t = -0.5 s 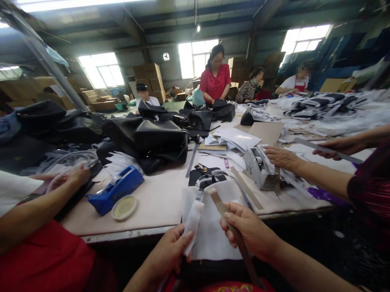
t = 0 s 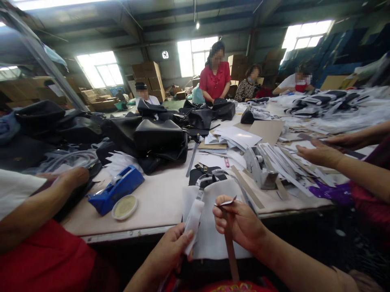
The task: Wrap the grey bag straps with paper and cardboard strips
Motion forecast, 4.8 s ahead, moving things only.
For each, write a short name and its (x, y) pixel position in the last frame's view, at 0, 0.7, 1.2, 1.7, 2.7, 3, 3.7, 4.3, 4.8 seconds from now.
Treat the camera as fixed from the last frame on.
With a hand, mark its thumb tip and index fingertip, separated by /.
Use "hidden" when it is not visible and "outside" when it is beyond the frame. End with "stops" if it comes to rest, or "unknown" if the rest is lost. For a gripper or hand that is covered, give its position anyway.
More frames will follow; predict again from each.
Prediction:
brown and white cardboard strip: (230, 243) (226, 264) (209, 235) (201, 255) (211, 250) (213, 249) (188, 240) (192, 243) hidden
bag strap wrapped in white paper: (194, 222) (190, 221) (191, 222) (195, 230) (191, 226) (196, 237) (189, 250) (193, 250) (193, 248)
left hand: (194, 229)/(196, 238) (190, 223)/(193, 233) (194, 226)/(197, 234) (196, 239)/(198, 249) (195, 256)/(197, 257) (194, 244)/(198, 253) (199, 248)/(201, 263) (201, 250)/(202, 263) (201, 247)/(202, 261)
right hand: (222, 204)/(220, 202) (210, 245)/(211, 253) (209, 232)/(208, 239) (196, 245)/(186, 243) unknown

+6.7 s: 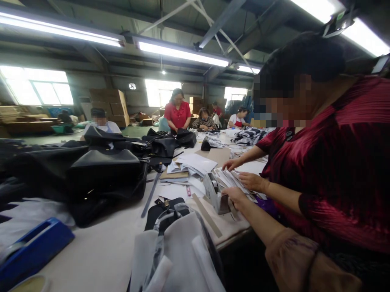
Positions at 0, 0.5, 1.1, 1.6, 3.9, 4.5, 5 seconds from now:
long grey strap in translucent sleeve: hidden hidden hidden hidden (213, 233) (193, 260) (187, 236)

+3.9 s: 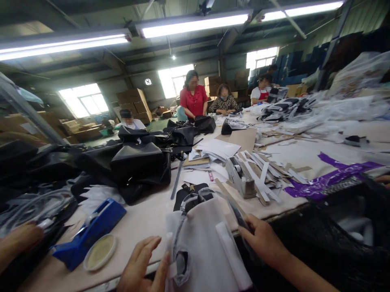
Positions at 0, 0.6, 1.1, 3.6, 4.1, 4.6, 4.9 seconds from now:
brown and white cardboard strip: (172, 270) hidden hidden (167, 278) stops
bag strap wrapped in white paper: (172, 260) (164, 281) stops
long grey strap in translucent sleeve: (236, 215) (213, 239) (207, 217) (216, 238) (221, 215) (223, 223) (234, 206)
left hand: (172, 253)/(169, 240) (200, 199)/(199, 210) (191, 190)/(192, 197) (173, 162)/(182, 167) unknown
right hand: (240, 226)/(243, 230) (218, 226)/(212, 234) (202, 219)/(206, 233) unknown

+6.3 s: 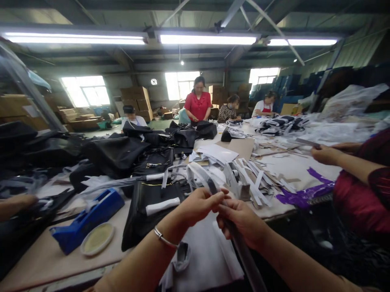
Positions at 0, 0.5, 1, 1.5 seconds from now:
long grey strap in translucent sleeve: (219, 203) (212, 201) (215, 191) (213, 190)
left hand: (222, 193)/(226, 198) (204, 173)/(208, 177) (216, 181)/(221, 187) (222, 187)/(226, 193)
right hand: (217, 204)/(215, 211) (222, 218)/(219, 227) (219, 206)/(219, 217) (219, 208)/(218, 217)

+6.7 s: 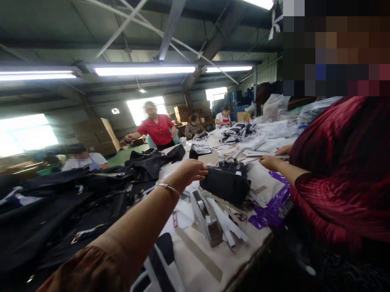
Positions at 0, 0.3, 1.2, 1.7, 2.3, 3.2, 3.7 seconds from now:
long grey strap in translucent sleeve: hidden (184, 278) outside outside outside outside outside
left hand: (207, 165)/(207, 164) (155, 218)/(158, 221) outside/(135, 291) outside outside outside outside

